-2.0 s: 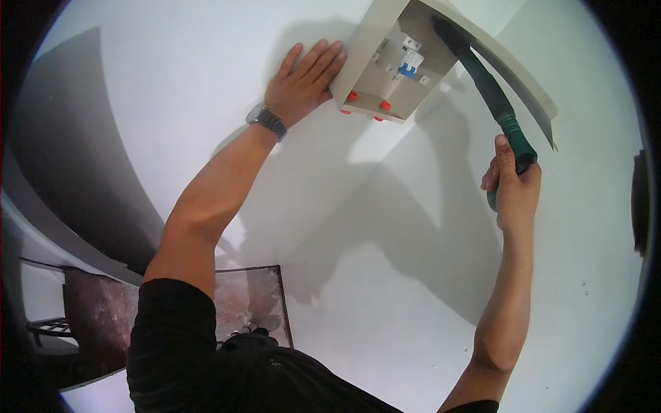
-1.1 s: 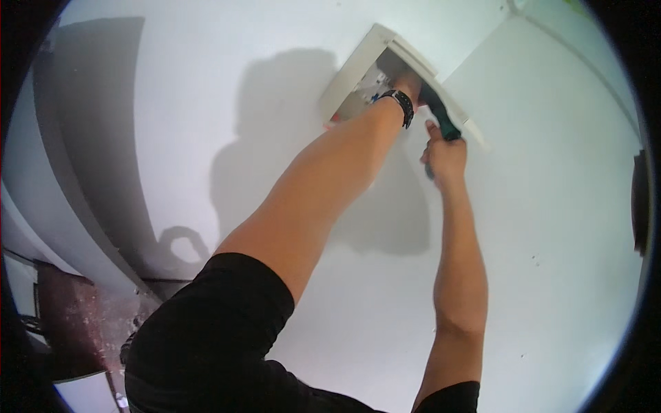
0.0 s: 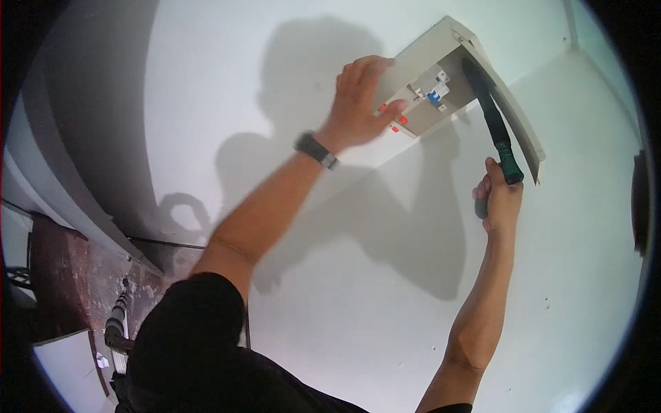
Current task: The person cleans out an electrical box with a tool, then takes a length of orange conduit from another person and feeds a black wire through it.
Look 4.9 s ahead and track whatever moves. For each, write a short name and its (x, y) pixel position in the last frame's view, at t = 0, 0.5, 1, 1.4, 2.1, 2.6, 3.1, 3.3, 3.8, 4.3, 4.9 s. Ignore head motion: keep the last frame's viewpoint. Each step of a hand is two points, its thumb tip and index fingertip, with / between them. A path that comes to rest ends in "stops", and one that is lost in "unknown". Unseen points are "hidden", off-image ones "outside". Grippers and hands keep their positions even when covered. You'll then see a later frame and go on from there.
green and black nail gun tool: (499, 131) (499, 140) (493, 128) (494, 120) (477, 180) (485, 116) (488, 123) (486, 120) (487, 115) (472, 55) (477, 107)
left hand: (401, 103)/(393, 65) (452, 109)/(455, 107) (484, 84)/(483, 80) (482, 69)/(481, 65) (514, 145)/(519, 121) (554, 130)/(533, 105) (523, 139)/(518, 111) (516, 153)/(514, 117) (457, 70)/(466, 79) (452, 30)/(458, 17) (462, 75)/(464, 67)
right hand: (488, 160)/(491, 174) (486, 146)/(487, 158) (484, 145)/(482, 157) (482, 140)/(482, 155) (481, 145)/(483, 156) (476, 138)/(470, 146) (476, 133)/(470, 139) (477, 135)/(472, 141) (477, 140)/(473, 151) (478, 124)/(478, 130) (472, 140)/(475, 147)

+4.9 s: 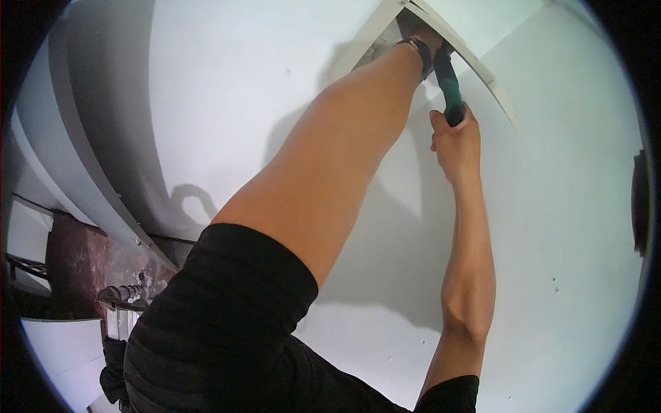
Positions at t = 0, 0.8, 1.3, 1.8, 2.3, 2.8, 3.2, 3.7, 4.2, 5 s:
green and black nail gun tool: (447, 81) (435, 89) (336, 270) (278, 404) outside outside outside (274, 404) (279, 397) outside
left hand: (435, 54)/(438, 46) (430, 33)/(439, 39) (350, 202)/(348, 208) (302, 398)/(297, 397) outside outside outside (284, 401)/(280, 400) (293, 389)/(290, 387) outside/(278, 409)
right hand: (431, 109)/(439, 117) (423, 117)/(427, 132) (319, 298)/(323, 301) (270, 410)/(265, 412) outside outside outside outside (277, 403)/(277, 410) outside

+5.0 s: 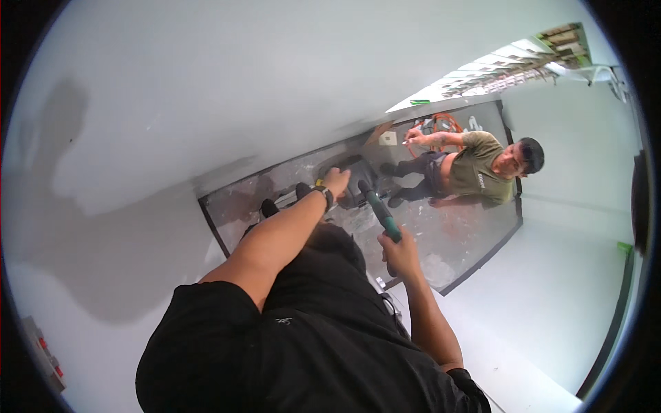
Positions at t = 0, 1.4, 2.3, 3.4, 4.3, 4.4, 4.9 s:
green and black nail gun tool: (383, 214) (402, 187) (237, 236) (227, 216) (238, 241) (235, 245) (206, 289)
small metal nail with washer: hidden (324, 145) (207, 260) (136, 280) (143, 324) hidden hidden
left hand: (345, 168)/(341, 170) (326, 147)/(331, 149) (223, 261)/(231, 245) (127, 292)/(125, 270) (143, 342)/(127, 319) (147, 348)/(129, 318) (134, 365)/(105, 342)
right hand: (381, 236)/(385, 236) (432, 222)/(422, 212) (202, 221)/(190, 226) (293, 203)/(273, 201) (319, 233)/(297, 208) (318, 240)/(296, 212) (298, 275)/(281, 258)

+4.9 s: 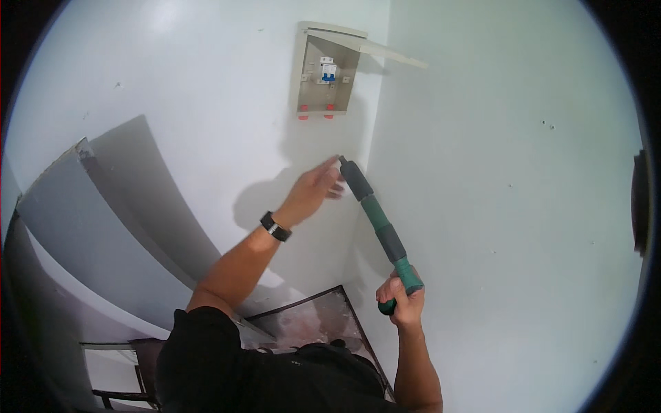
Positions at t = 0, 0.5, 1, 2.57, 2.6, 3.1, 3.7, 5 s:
green and black nail gun tool: (384, 229) (381, 207) (367, 179) (403, 125) (403, 126) (384, 93) (383, 85) (383, 87)
left hand: (334, 169)/(333, 155) (305, 124)/(291, 80) (316, 127)/(294, 88) (304, 61)/(295, 38) (306, 63)/(297, 39) (312, 60)/(300, 38) (304, 62)/(296, 37) (304, 64)/(299, 38)
right hand: (395, 278)/(392, 276) (377, 261)/(382, 260) (359, 256)/(368, 234) (421, 185)/(424, 174) (422, 187)/(425, 177) (402, 142)/(407, 141) (399, 124)/(407, 128) (396, 126)/(406, 124)

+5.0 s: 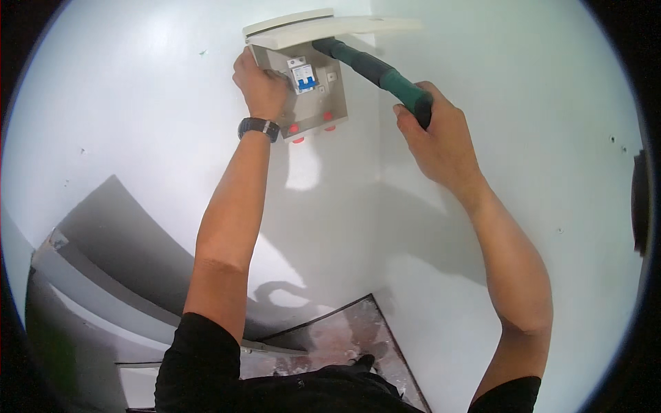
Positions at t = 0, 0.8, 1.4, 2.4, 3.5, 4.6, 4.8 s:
green and black nail gun tool: (373, 69) (370, 61) (367, 59) (383, 108) (369, 35) (361, 29) (362, 33)
left hand: (266, 73)/(252, 46) (267, 74)/(250, 49) (267, 74)/(255, 48) (271, 76)/(260, 52) (278, 64)/(248, 43) (284, 64)/(261, 45) (347, 40)/(338, 33)
right hand: (402, 108)/(409, 103) (394, 96)/(406, 93) (395, 102)/(403, 94) (410, 158)/(420, 148) (399, 64)/(413, 66) (372, 54)/(397, 66) (372, 57)/(400, 66)

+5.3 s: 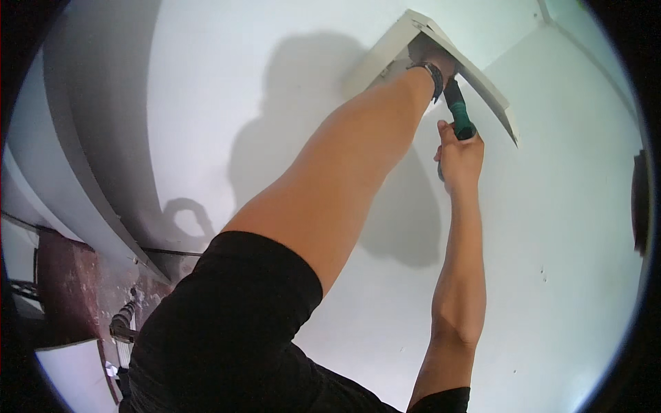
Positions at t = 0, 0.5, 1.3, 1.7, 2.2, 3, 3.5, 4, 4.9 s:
green and black nail gun tool: (455, 103) (444, 92) (452, 80) (454, 93) (454, 87) (449, 81) (449, 80) (449, 78) (462, 97)
left hand: (433, 68)/(442, 50) (438, 51)/(436, 47) (431, 69)/(436, 59) (346, 74)/(353, 40) (347, 69)/(354, 37) (343, 74)/(352, 41) (405, 69)/(402, 63) (441, 50)/(436, 43) (411, 87)/(405, 57)
right hand: (440, 111)/(444, 124) (441, 126)/(445, 134) (449, 113)/(452, 124) (448, 118)/(449, 128) (450, 115)/(450, 124) (449, 108)/(453, 124) (440, 95)/(443, 109) (444, 100)/(445, 109) (457, 113)/(458, 125)

